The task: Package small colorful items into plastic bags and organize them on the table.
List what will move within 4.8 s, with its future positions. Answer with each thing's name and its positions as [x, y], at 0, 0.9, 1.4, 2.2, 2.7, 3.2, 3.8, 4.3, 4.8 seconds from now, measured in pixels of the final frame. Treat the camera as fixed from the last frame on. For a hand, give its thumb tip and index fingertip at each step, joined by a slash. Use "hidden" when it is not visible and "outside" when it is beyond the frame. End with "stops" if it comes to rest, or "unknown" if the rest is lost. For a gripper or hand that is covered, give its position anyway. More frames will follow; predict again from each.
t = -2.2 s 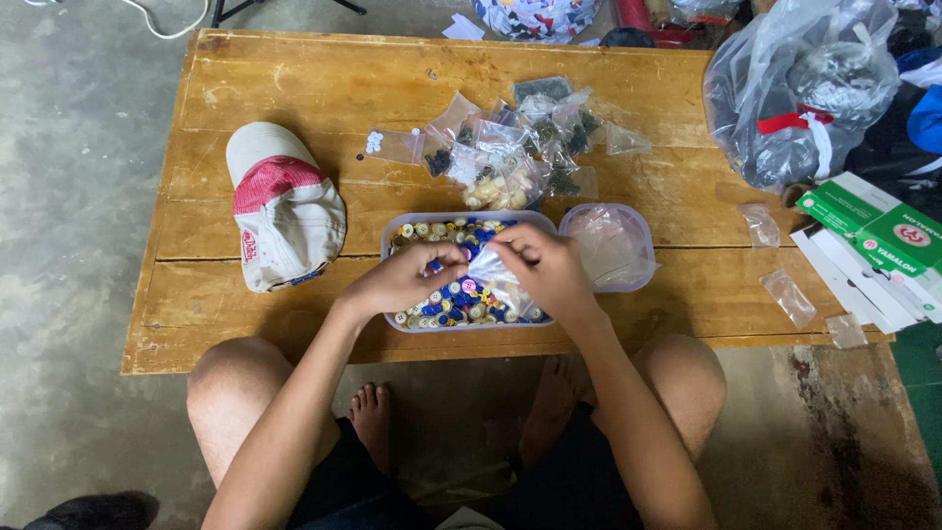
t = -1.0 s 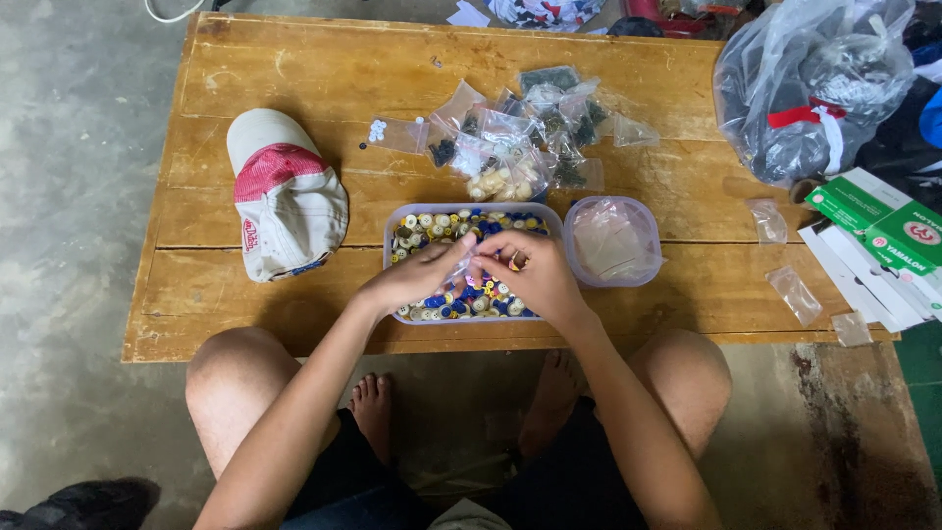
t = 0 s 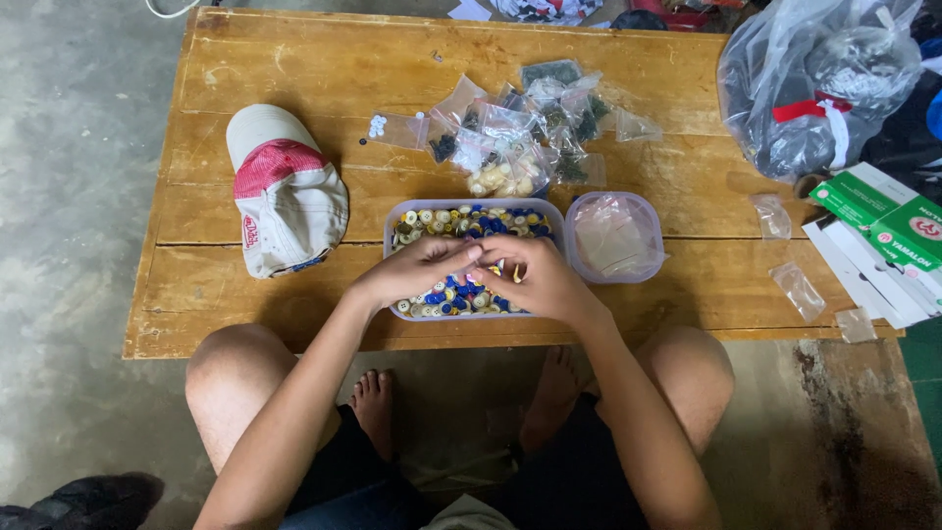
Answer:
small clear zip bag: [471, 268] [458, 276] [457, 255] [447, 267] [461, 284] [444, 248] [438, 240] [449, 241] [459, 255]
handful of white buttons: hidden [503, 280] [489, 258] hidden hidden [487, 246] [501, 258] [502, 249] [507, 231]
left hand: [481, 245]/[490, 256] [476, 301]/[477, 272] [482, 267]/[480, 241] [466, 284]/[472, 255] [465, 297]/[473, 280] [468, 254]/[476, 242] [473, 247]/[479, 226] [485, 280]/[476, 210] [482, 277]/[476, 247]
right hand: [470, 273]/[465, 254] [493, 295]/[493, 274] [492, 261]/[479, 247] [504, 249]/[499, 261] [500, 286]/[500, 280] [499, 246]/[488, 245] [509, 240]/[497, 243] [504, 233]/[482, 227] [510, 223]/[494, 210]

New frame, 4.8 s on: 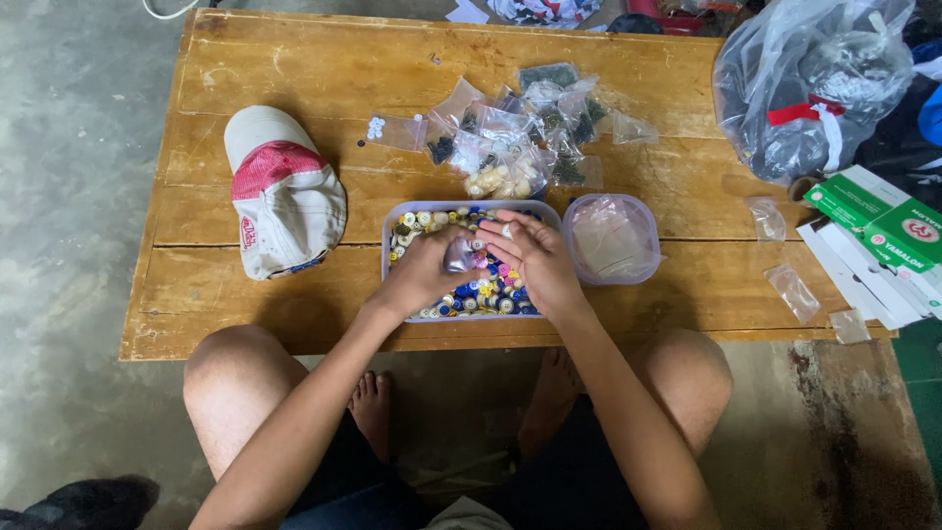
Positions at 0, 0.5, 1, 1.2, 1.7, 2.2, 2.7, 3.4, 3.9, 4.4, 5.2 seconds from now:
small clear zip bag: [461, 255] [454, 255] [459, 251] [468, 253] [465, 252] [470, 255] [474, 257] [471, 252] [466, 266] [465, 249] [442, 229]
handful of white buttons: [508, 231] [510, 229] [493, 233] [482, 240] [485, 246] [487, 251] [490, 257] hidden hidden hidden hidden
left hand: [483, 277]/[478, 247] [483, 277]/[463, 247] [486, 273]/[474, 243] [491, 284]/[476, 230] [488, 274]/[473, 220] [499, 277]/[487, 221] [505, 276]/[488, 222] [498, 253]/[488, 212] [478, 223]/[495, 218] [484, 252]/[491, 233] [450, 210]/[448, 215]
right hand: [511, 223]/[495, 210] [517, 221]/[499, 207] [496, 227]/[478, 209] [486, 235]/[473, 210] [482, 248]/[471, 216] [483, 241]/[475, 219] [500, 221]/[474, 210] [550, 208]/[486, 189] [480, 249]/[490, 245] [490, 244]/[495, 238] [487, 277]/[492, 265]

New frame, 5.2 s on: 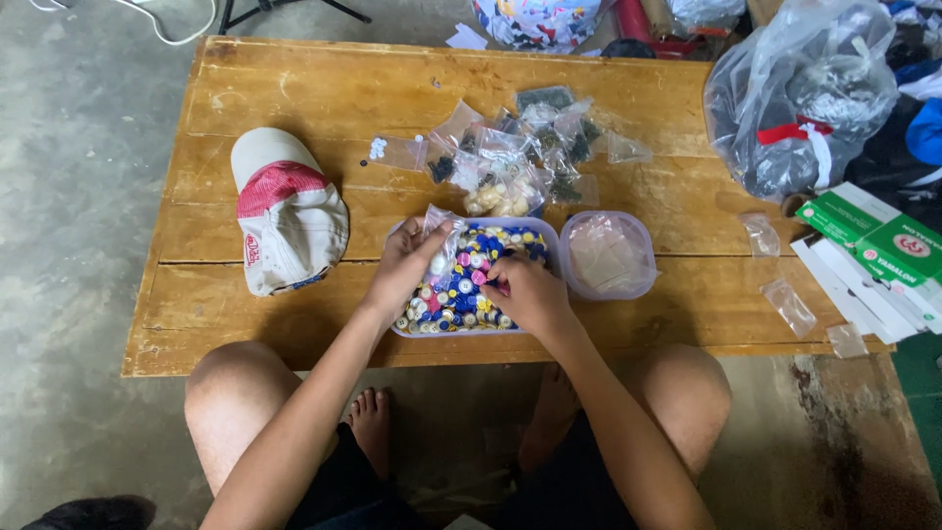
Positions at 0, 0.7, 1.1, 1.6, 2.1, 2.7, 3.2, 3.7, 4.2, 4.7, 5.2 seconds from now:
small clear zip bag: [440, 244] [433, 244] [438, 257] [435, 250] [438, 243] [438, 238] [455, 256] [436, 244] [442, 286] [447, 259] [447, 266]
few white buttons: hidden hidden hidden hidden hidden hidden hidden [472, 287] [470, 319] [467, 278] [490, 239]
left hand: [448, 226]/[446, 231] [443, 229]/[452, 222] [431, 222]/[457, 236] [422, 217]/[452, 213] [450, 225]/[454, 206] [456, 230]/[454, 219] [475, 265]/[464, 249] [454, 238]/[445, 246] [441, 303]/[446, 280] [466, 275]/[464, 270] [458, 233]/[469, 238]
right hand: [485, 292]/[490, 280] [475, 283]/[480, 271] [488, 266]/[488, 256] [496, 266]/[494, 256] [502, 269]/[488, 260] [512, 256]/[501, 247] [483, 297]/[481, 292] [469, 290]/[466, 287] [469, 325]/[462, 317] [471, 282]/[469, 266] [492, 250]/[491, 237]

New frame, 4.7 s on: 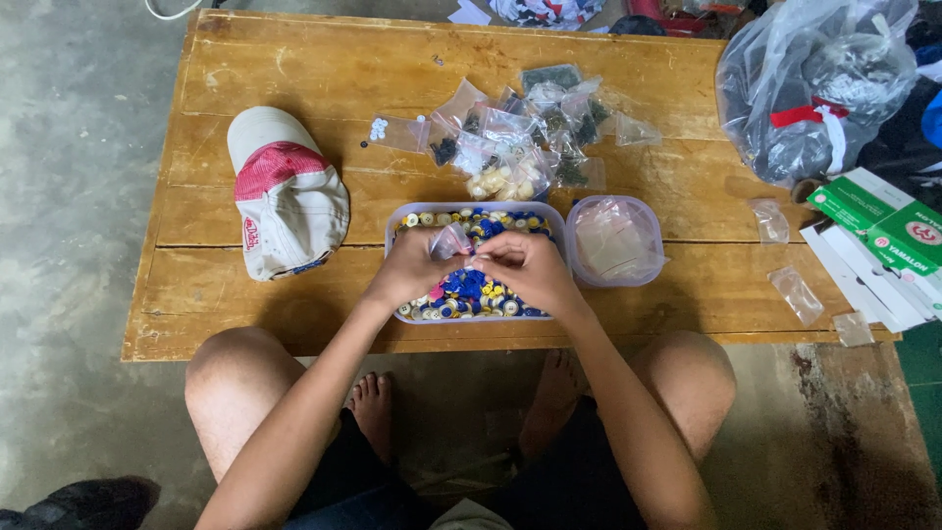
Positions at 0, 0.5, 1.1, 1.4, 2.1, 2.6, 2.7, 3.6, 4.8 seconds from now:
small clear zip bag: [450, 243] [451, 250] [463, 244] [465, 241] [468, 242] [420, 220] [396, 212] [454, 239] [450, 235]
few white buttons: [471, 262] [495, 222] [488, 230] [491, 225] hidden hidden hidden hidden hidden
left hand: [470, 259]/[468, 255] [463, 215]/[473, 222] [482, 256]/[477, 224] [482, 255]/[477, 220] [488, 260]/[485, 229] [434, 200]/[431, 179] [404, 186]/[405, 178] [457, 250]/[463, 233] [475, 238]/[475, 225]
right hand: [475, 267]/[473, 250] [497, 234]/[497, 220] [494, 232]/[491, 219] [494, 231]/[489, 213] [495, 232]/[494, 200] [504, 234]/[498, 224] [499, 249]/[491, 242] [498, 236]/[482, 226] [487, 241]/[486, 231]

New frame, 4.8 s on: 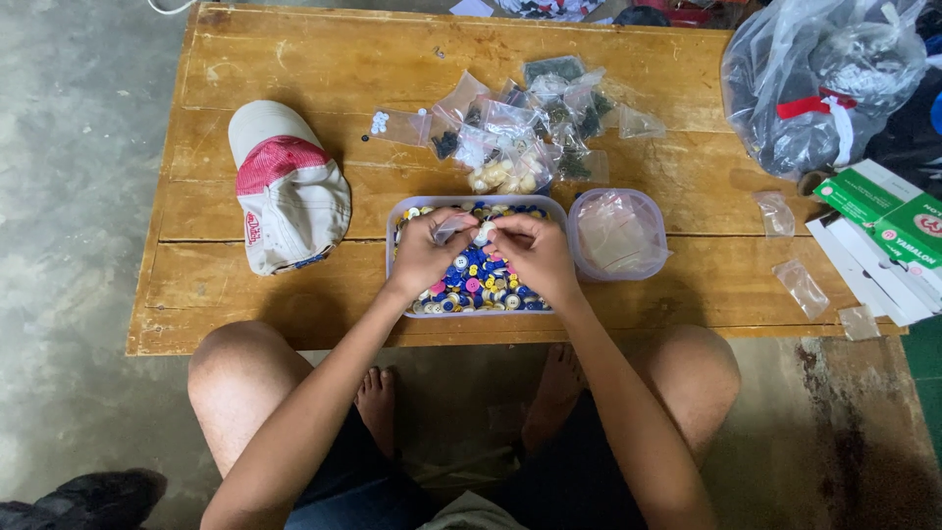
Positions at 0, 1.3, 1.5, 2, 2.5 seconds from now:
small clear zip bag: [452, 228] [460, 227] [469, 237] [468, 246] [466, 246]
cream white button: [486, 231] [500, 216] [501, 217] [484, 232] hidden
left hand: [478, 231]/[478, 219] [481, 217]/[479, 211] [498, 261]/[486, 218] [501, 268]/[494, 241] [496, 265]/[495, 234]
right hand: [489, 235]/[489, 224] [496, 225]/[499, 205] [498, 225]/[501, 207] [484, 240]/[487, 216] [487, 238]/[477, 228]

